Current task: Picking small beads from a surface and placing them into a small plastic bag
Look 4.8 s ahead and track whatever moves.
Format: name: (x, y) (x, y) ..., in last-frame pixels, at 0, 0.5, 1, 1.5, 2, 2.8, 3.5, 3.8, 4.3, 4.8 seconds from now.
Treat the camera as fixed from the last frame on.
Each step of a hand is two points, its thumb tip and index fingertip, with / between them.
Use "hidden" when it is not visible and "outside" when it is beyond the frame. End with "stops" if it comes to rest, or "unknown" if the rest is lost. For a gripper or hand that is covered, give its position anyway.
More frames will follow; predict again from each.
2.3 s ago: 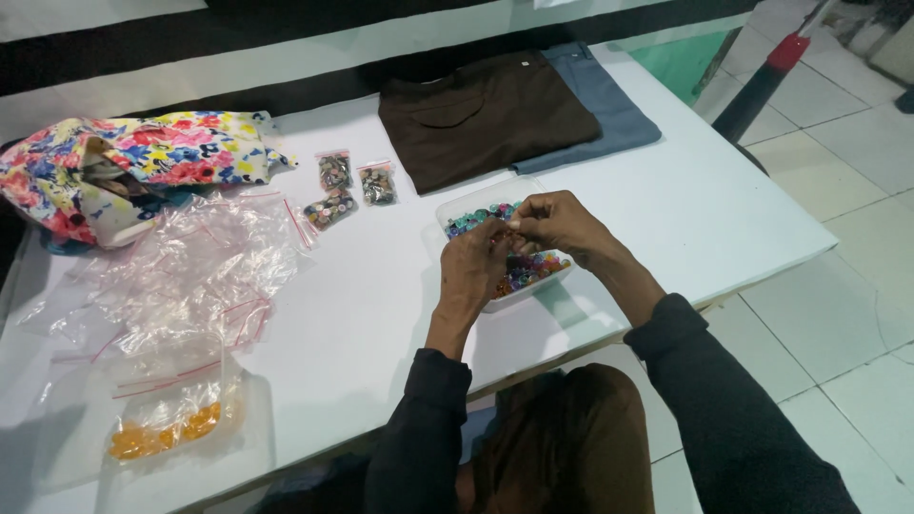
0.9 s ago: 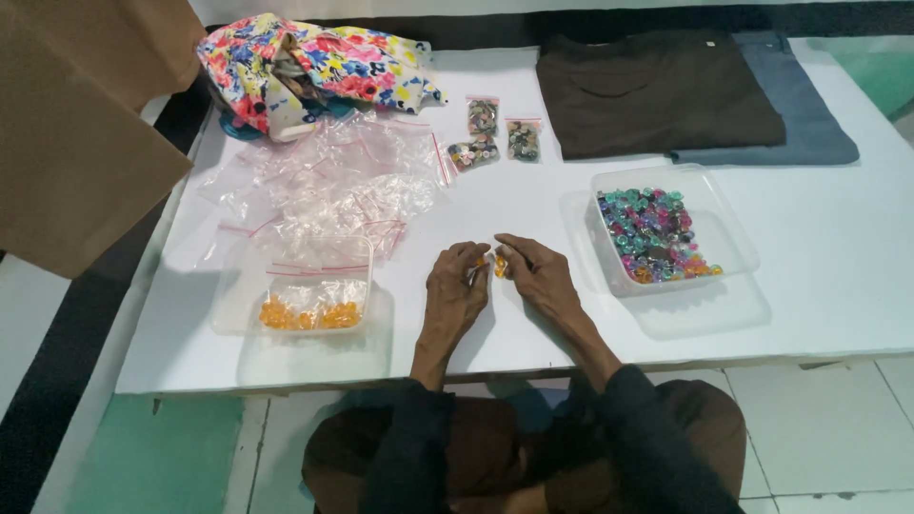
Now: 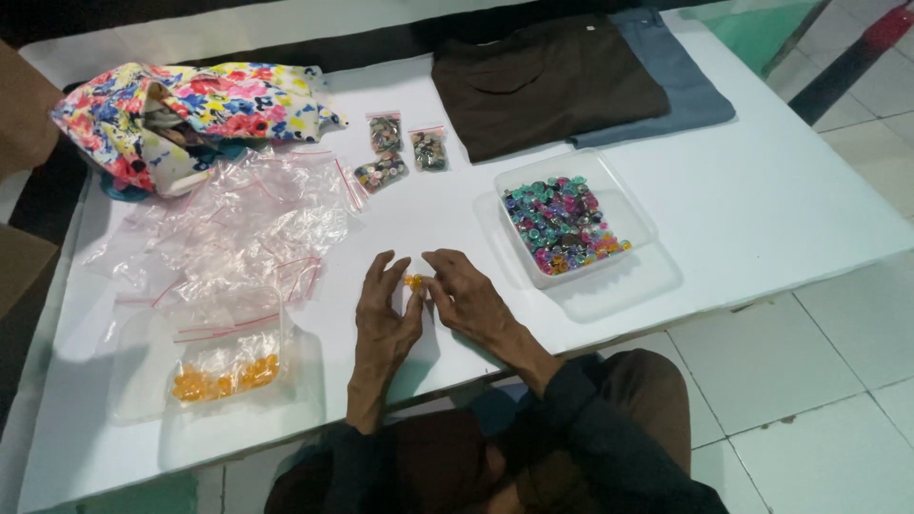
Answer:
left hand: (418, 289)/(406, 261) (557, 253)/(568, 243) (552, 256)/(558, 250) (554, 255)/(557, 249) (556, 251)/(558, 246) (569, 230)/(565, 210) (568, 226)/(572, 209) (579, 227)/(580, 210) (588, 230)/(583, 214) (570, 226)/(580, 207)
right hand: (432, 278)/(424, 257) (611, 229)/(600, 238) (582, 248)/(588, 259) (584, 217)/(581, 212) (601, 224)/(593, 216) (583, 216)/(571, 214) (585, 212)/(571, 212) (590, 205)/(577, 206) (589, 206)/(581, 207) (598, 196)/(589, 190)

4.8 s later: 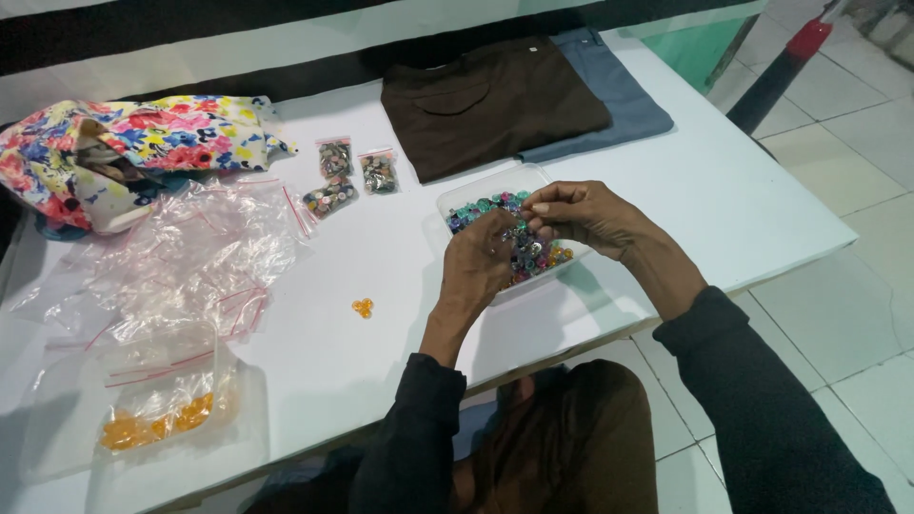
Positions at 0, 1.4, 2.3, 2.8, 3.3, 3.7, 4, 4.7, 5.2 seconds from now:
small cluster of orange beads: hidden hidden hidden hidden hidden (517, 244) (495, 248) (434, 259) (404, 290)
left hand: (511, 242)/(519, 222) (504, 272)/(512, 230) (496, 266)/(506, 235) (507, 258)/(516, 241) (511, 252)/(514, 245) (509, 248)/(513, 239) (510, 248)/(514, 241) (424, 265)/(422, 250) (362, 326)/(363, 317)
right hand: (534, 211)/(527, 205) (538, 233)/(533, 234) (532, 239)/(527, 237) (524, 235)/(516, 235) (531, 248)/(515, 244) (526, 245)/(508, 225) (528, 246)/(505, 220) (435, 266)/(418, 243) (385, 315)/(382, 296)

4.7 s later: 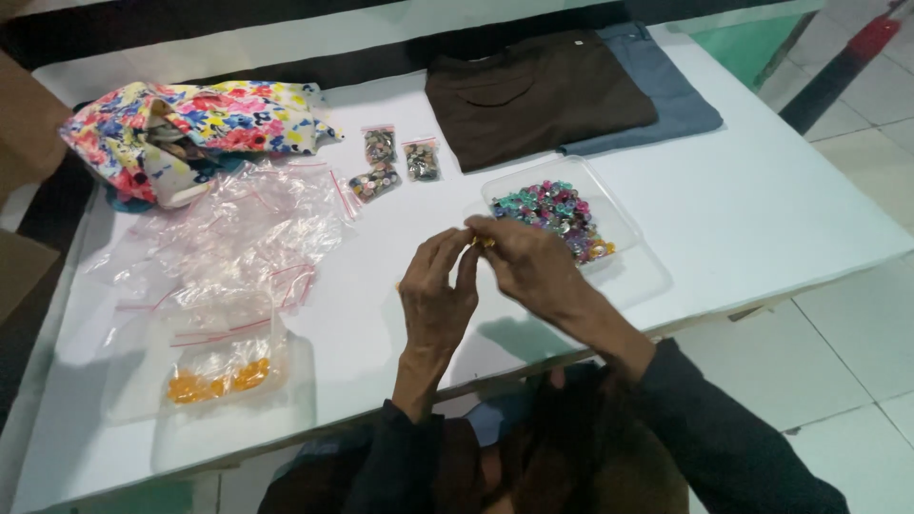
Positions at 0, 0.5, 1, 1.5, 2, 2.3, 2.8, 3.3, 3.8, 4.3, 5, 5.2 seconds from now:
small cluster of orange beads: (481, 243) (449, 272) (422, 296) hidden hidden hidden hidden hidden hidden hidden hidden hidden
left hand: (472, 247)/(472, 233) (405, 305)/(405, 297) (407, 308)/(389, 285) (409, 309)/(397, 276) (409, 309)/(400, 280) (410, 307)/(401, 279) (408, 311)/(401, 281) (410, 310)/(401, 281) (410, 313)/(401, 281) (405, 314)/(393, 280) (409, 309)/(398, 279) (417, 292)/(408, 270)
right hand: (481, 250)/(467, 226) (426, 297)/(424, 278) (421, 301)/(416, 272) (417, 302)/(411, 283) (421, 300)/(416, 279) (420, 300)/(419, 278) (420, 302)/(417, 281) (420, 305)/(413, 282) (421, 306)/(417, 279) (424, 306)/(420, 275) (422, 301)/(423, 271) (434, 291)/(430, 266)

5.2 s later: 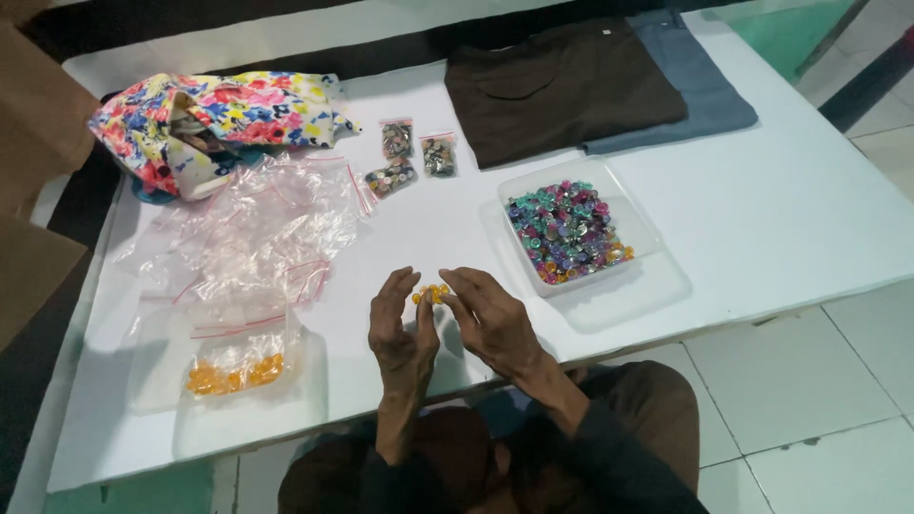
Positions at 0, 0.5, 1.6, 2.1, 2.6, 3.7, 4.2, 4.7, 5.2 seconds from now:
left hand: (427, 297)/(418, 275) (528, 253)/(549, 240) (535, 245)/(543, 246) (546, 232)/(555, 228) (553, 238)/(561, 233) (424, 309)/(415, 302) (422, 321)/(397, 296) (427, 324)/(416, 303) (416, 325)/(407, 301)
right hand: (443, 297)/(439, 272) (575, 265)/(563, 260) (582, 232)/(570, 221) (584, 232)/(570, 223) (586, 227)/(573, 209) (460, 324)/(454, 323) (436, 315)/(445, 277) (432, 319)/(430, 283) (428, 314)/(428, 286)

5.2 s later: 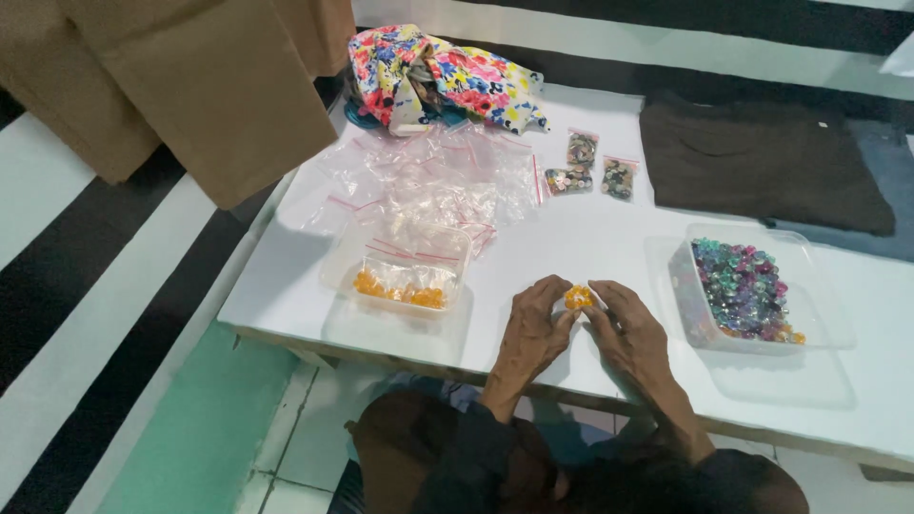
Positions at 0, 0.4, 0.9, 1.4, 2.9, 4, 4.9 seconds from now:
small clear zip bag: hidden hidden hidden hidden (605, 397) (634, 394) (649, 385)
left hand: (575, 312)/(576, 288) (552, 296)/(556, 272) (496, 266)/(484, 244) (496, 241)/(485, 228) (601, 380)/(595, 376) (619, 407)/(621, 393) (644, 413)/(657, 381)
right hand: (586, 308)/(592, 283) (569, 260)/(576, 248) (481, 211)/(469, 177) (484, 200)/(471, 191) (618, 385)/(616, 390) (635, 413)/(640, 380) (679, 420)/(648, 385)

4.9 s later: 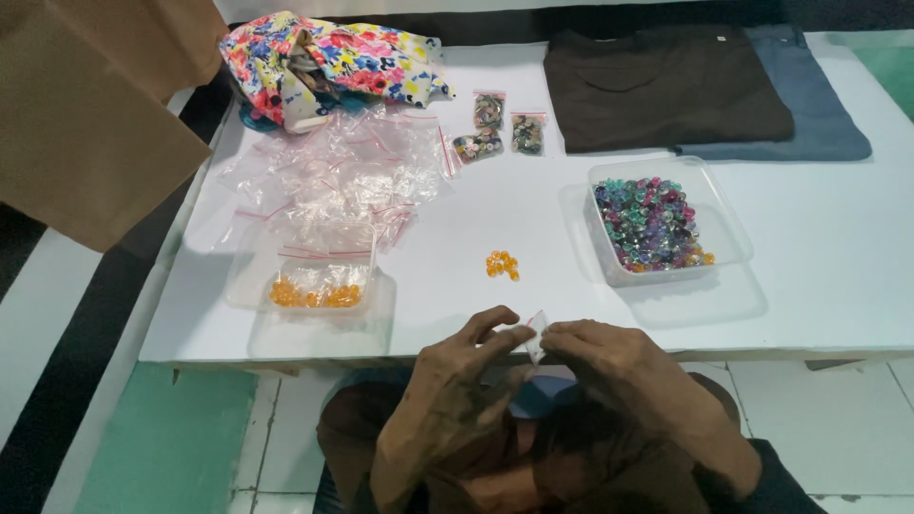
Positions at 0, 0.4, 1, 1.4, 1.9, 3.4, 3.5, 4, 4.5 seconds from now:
small clear zip bag: (534, 340) (535, 351) (449, 304) (466, 291) (490, 276) (469, 279) (471, 278) (472, 280) (459, 278)
left hand: (524, 368)/(531, 336) (525, 375)/(530, 374) (440, 305)/(439, 296) (455, 291)/(454, 287) (478, 277)/(472, 271) (461, 272)/(456, 265) (463, 271)/(459, 265) (462, 274)/(456, 269) (446, 272)/(440, 268)
right hand: (575, 365)/(538, 339) (561, 370)/(539, 350) (516, 287)/(513, 253) (515, 267)/(516, 260) (517, 250)/(516, 240) (520, 259)/(520, 251) (517, 252)/(517, 241) (481, 246)/(472, 238) (511, 272)/(502, 257)

